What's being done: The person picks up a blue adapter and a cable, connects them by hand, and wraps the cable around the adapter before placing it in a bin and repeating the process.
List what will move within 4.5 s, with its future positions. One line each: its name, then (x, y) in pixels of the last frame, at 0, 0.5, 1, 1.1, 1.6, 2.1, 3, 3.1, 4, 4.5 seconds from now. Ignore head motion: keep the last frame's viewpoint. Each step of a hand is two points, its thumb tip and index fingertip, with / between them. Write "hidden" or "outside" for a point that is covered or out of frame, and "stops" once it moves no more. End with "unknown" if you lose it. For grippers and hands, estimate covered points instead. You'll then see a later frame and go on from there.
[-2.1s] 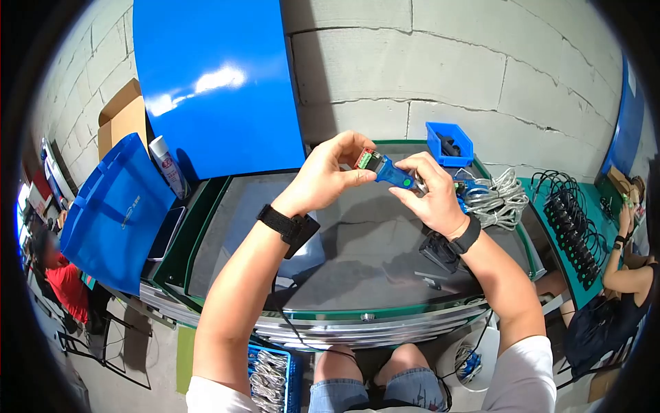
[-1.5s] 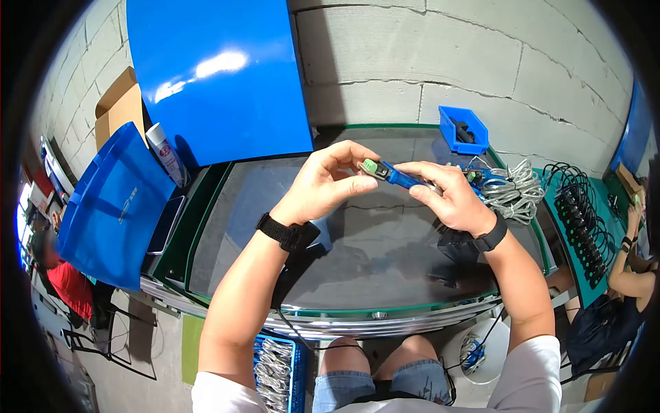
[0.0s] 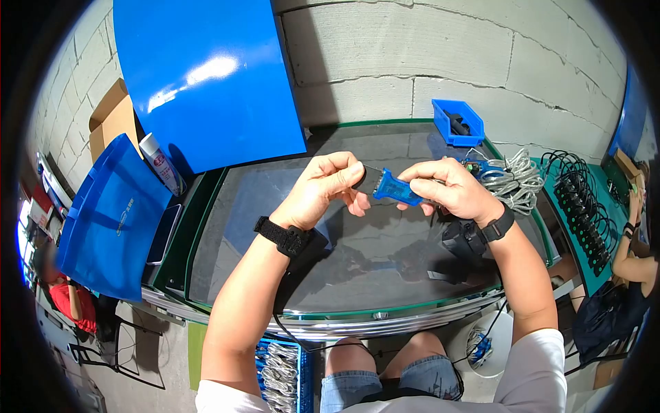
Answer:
blue adapter with coiled silver cable: (399, 190) (403, 194) (402, 178) (402, 177) (404, 178) (393, 176) (400, 172) (401, 174) (398, 177) (397, 181)
red and green terminal block connector: (365, 180) (374, 183) (371, 174) (371, 176) (376, 178) (359, 166) (357, 168) (359, 168) (360, 171) (363, 174)
left hand: (362, 164)/(353, 184) (366, 173)/(364, 182) (357, 172)/(367, 158) (357, 175)/(366, 157) (367, 203)/(374, 158) (369, 174)/(364, 163) (349, 164)/(360, 150) (351, 165)/(362, 151) (365, 177)/(361, 162) (367, 180)/(360, 166)
right hand: (412, 185)/(397, 189) (409, 189)/(394, 196) (397, 196)/(399, 166) (399, 194)/(401, 164) (398, 195)/(398, 164) (396, 190)/(397, 166) (401, 188)/(401, 159) (401, 191)/(400, 161) (401, 193)/(398, 166) (399, 195)/(398, 169)

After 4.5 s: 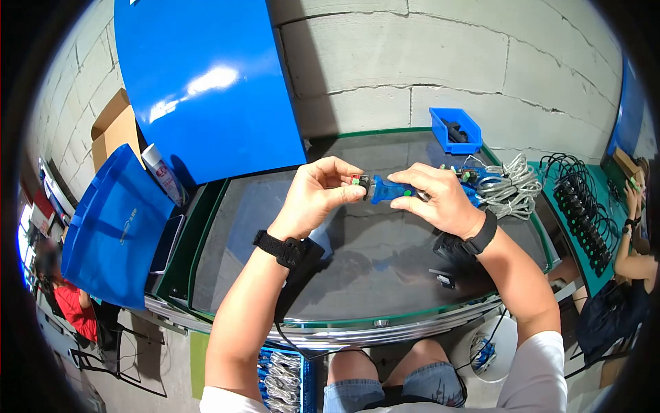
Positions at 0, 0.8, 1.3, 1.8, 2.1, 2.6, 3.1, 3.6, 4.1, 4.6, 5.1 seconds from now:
blue adapter with coiled silver cable: (394, 191) (385, 184) (382, 184) (378, 186) (372, 184) (371, 189) (368, 187) (370, 191) (372, 196) (373, 196) (368, 186)
red and green terminal block connector: (361, 185) (336, 163) (314, 147) (305, 148) (310, 134) (306, 139) (310, 141) (304, 155) (299, 155) (298, 156) (320, 128)
left hand: (365, 191)/(358, 177) (349, 166)/(353, 156) (351, 161)/(359, 156) (340, 155)/(352, 147) (381, 197)/(368, 153) (367, 195)/(368, 173) (380, 200)/(372, 177) (378, 188)/(373, 176) (359, 178)/(364, 171) (362, 181)/(368, 169) (398, 202)/(377, 167)
right hand: (397, 205)/(395, 180) (402, 199)/(400, 178) (394, 204)/(391, 165) (396, 201)/(390, 163) (380, 212)/(387, 181) (389, 206)/(385, 182) (386, 210)/(381, 182) (383, 211)/(378, 187) (390, 206)/(384, 190) (389, 212)/(388, 192) (381, 204)/(381, 176)

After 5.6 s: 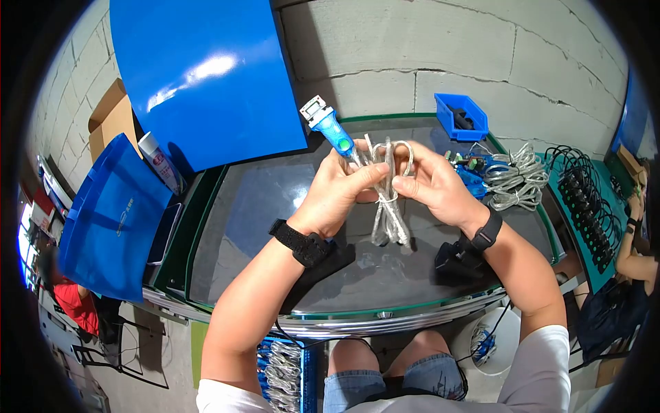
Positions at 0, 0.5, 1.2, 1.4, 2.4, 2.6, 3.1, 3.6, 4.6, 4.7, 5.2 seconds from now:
blue adapter with coiled silver cable: (373, 173) (364, 160) (349, 162) (348, 163) (357, 164) (355, 163) (357, 161) (358, 157) (367, 157) (367, 156) (366, 162)
red and green terminal block connector: (316, 110) (315, 109) (297, 108) (297, 102) (301, 139) (302, 147) (292, 158) (287, 156) hidden hidden hidden
left hand: (389, 166)/(375, 147) (388, 181)/(382, 165) (375, 176)/(362, 146) (375, 179)/(364, 146) (366, 156)/(368, 163) (371, 161)/(372, 171) (374, 165)/(367, 171) (377, 173)/(372, 158) (383, 203)/(382, 180) (385, 204)/(384, 181) (373, 161)/(376, 166)
right hand: (394, 179)/(384, 158) (399, 174)/(394, 156) (399, 180)/(390, 177) (399, 178)/(391, 175) (401, 183)/(391, 175) (400, 183)/(391, 167) (397, 189)/(390, 171) (395, 192)/(383, 172) (401, 184)/(393, 172) (401, 180)/(394, 169) (396, 190)/(391, 174)

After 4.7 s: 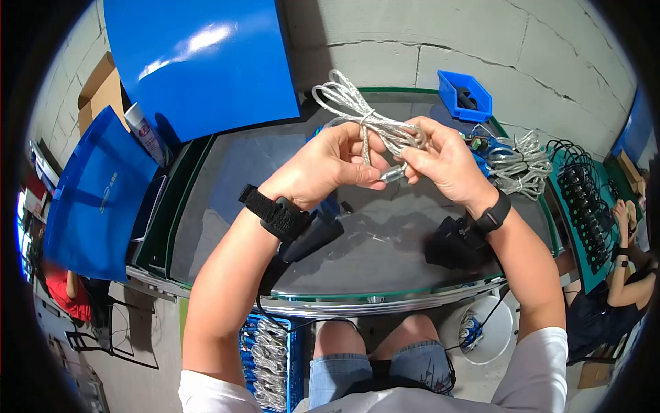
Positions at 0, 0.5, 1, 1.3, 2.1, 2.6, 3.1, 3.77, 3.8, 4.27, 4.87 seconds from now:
blue adapter with coiled silver cable: (364, 122) (363, 129) (365, 124) (392, 137) (382, 132) (334, 92) (168, 352) (250, 333) (250, 331) (268, 328) hidden
red and green terminal block connector: hidden hidden (338, 68) (425, 89) (414, 72) (348, 1) (123, 332) hidden hidden hidden hidden
left hand: (382, 176)/(382, 151) (371, 128)/(374, 134) (386, 155)/(391, 136) (391, 179)/(397, 167) (394, 150)/(397, 137) (352, 105)/(354, 84) (173, 349)/(162, 336) (242, 328)/(241, 328) (243, 325)/(242, 326) (270, 334)/(261, 328) (242, 316)/(240, 314)
right hand: (402, 151)/(395, 139) (396, 162)/(390, 144) (397, 152)/(394, 136) (412, 147)/(392, 120) (398, 153)/(396, 108) (406, 150)/(406, 101) (396, 151)/(383, 127) (387, 158)/(377, 149) (387, 158)/(377, 149) (392, 152)/(386, 147) (395, 154)/(389, 151)

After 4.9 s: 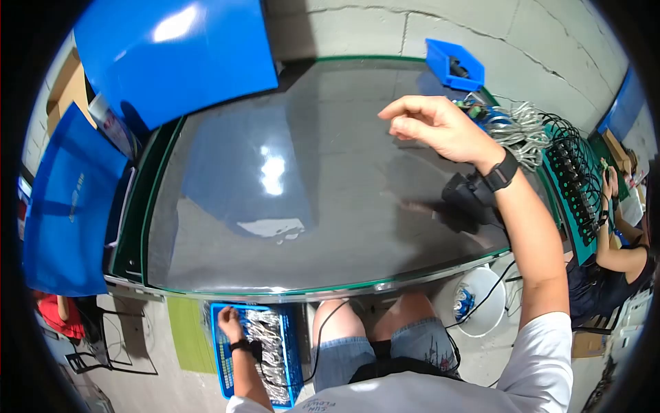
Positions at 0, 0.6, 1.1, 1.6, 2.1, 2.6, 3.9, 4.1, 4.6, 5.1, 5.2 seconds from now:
blue adapter with coiled silver cable: hidden (506, 124) (497, 78) (378, 99) (426, 98) (439, 92) (438, 102) (435, 105) (431, 107) (418, 117) (417, 119)
red and green terminal block connector: hidden (479, 113) (478, 45) (312, 77) (369, 95) (375, 85) (378, 87) (381, 95) (378, 94) (365, 102) (365, 103)
left hand: (232, 310)/(229, 307) (324, 80)/(323, 52) (410, 116)/(391, 66) (340, 59)/(344, 62) (386, 112)/(380, 62) (386, 98)/(378, 61) (392, 103)/(382, 67) (390, 120)/(384, 68) (392, 111)/(381, 71) (385, 110)/(372, 94) (386, 111)/(372, 96)
right hand: (400, 119)/(389, 116) (484, 121)/(486, 104) (478, 64)/(484, 48) (401, 149)/(397, 65) (424, 123)/(426, 74) (421, 115)/(432, 74) (422, 117)/(432, 74) (424, 119)/(431, 74) (429, 120)/(432, 85) (416, 129)/(416, 95) (418, 131)/(415, 96)

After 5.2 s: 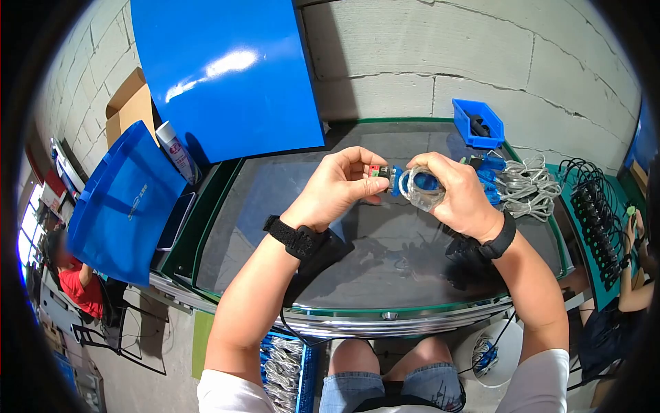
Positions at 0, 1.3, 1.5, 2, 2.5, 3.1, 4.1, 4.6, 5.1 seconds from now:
blue adapter with coiled silver cable: (418, 185) (416, 179) (441, 154) (428, 178) (427, 180) (422, 183) (436, 168) (430, 173) (422, 175)
red and green terminal block connector: (379, 173) (374, 167) (342, 144) (383, 172) (383, 172) (384, 175) (366, 156) (357, 146) (350, 145)
left hand: (392, 181)/(386, 168) (370, 158)/(369, 153) (344, 141)/(346, 133) (377, 170)/(382, 152) (384, 177)/(384, 158) (392, 189)/(382, 165) (389, 176)/(382, 141) (373, 155)/(374, 132) (364, 145)/(368, 137)
right hand: (420, 194)/(416, 167) (424, 188)/(420, 163) (430, 172)/(437, 146) (414, 196)/(421, 163) (414, 198)/(420, 167) (415, 193)/(418, 169) (436, 169)/(427, 147) (439, 169)/(421, 154) (435, 175)/(416, 157)

